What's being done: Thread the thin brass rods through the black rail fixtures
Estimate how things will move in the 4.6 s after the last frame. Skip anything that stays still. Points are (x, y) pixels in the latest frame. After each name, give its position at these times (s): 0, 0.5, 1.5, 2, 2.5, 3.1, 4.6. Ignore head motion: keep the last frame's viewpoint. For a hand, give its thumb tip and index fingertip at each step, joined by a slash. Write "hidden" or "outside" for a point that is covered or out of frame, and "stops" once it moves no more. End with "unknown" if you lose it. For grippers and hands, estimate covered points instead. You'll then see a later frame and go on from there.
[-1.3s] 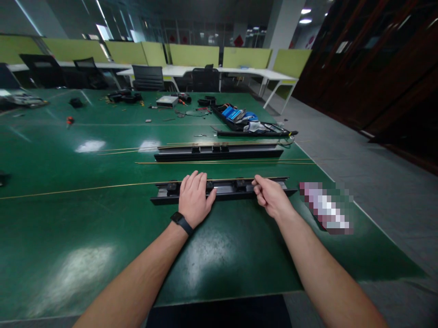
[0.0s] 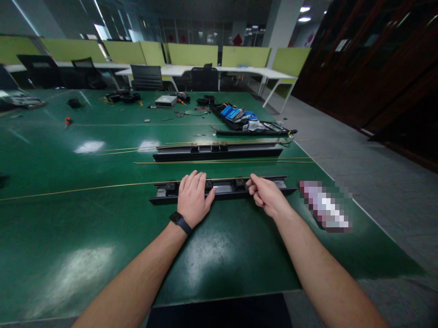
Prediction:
thin brass rod: (128, 185) (130, 184) (130, 184) (132, 184) (133, 184) (134, 184) (140, 184)
right hand: (250, 173)/(248, 183) (258, 170)/(255, 177) (254, 172)/(246, 177) (259, 170)/(250, 174) (256, 171)/(247, 176) (259, 170)/(250, 175) (259, 172)/(259, 174)

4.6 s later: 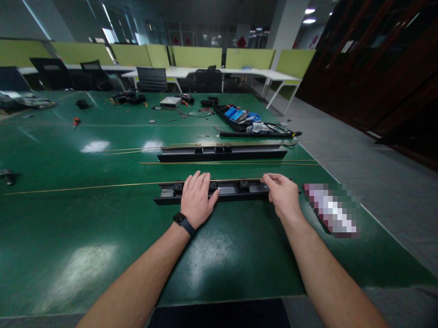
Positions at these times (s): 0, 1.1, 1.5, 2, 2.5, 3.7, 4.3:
thin brass rod: (145, 184) (151, 184) (151, 184) (155, 183) (161, 183) (165, 184) (168, 183)

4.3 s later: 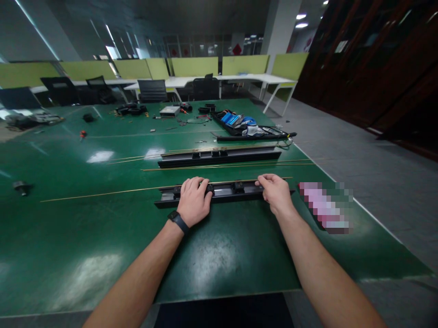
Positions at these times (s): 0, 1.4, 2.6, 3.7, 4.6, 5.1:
left hand: (209, 192)/(210, 181) (218, 192)/(213, 181) stops

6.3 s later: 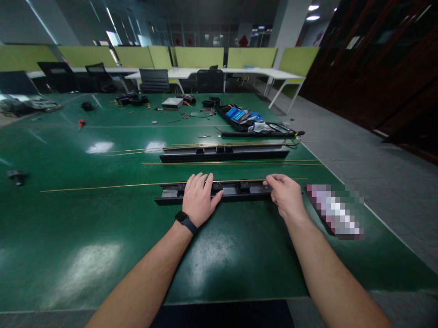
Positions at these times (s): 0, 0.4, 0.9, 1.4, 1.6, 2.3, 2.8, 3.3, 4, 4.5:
thin brass rod: (174, 183) (174, 183) (174, 183) (175, 183) (173, 182) (175, 183) (178, 183) (180, 183) stops

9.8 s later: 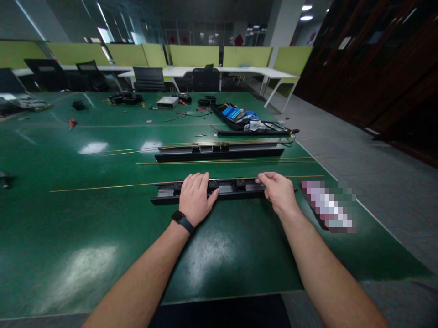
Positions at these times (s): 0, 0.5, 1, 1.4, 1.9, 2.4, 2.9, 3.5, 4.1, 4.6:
thin brass rod: (187, 181) (189, 181) (190, 181) (190, 181) (190, 181) (192, 181) (193, 181) (193, 180) (195, 182) (197, 181)

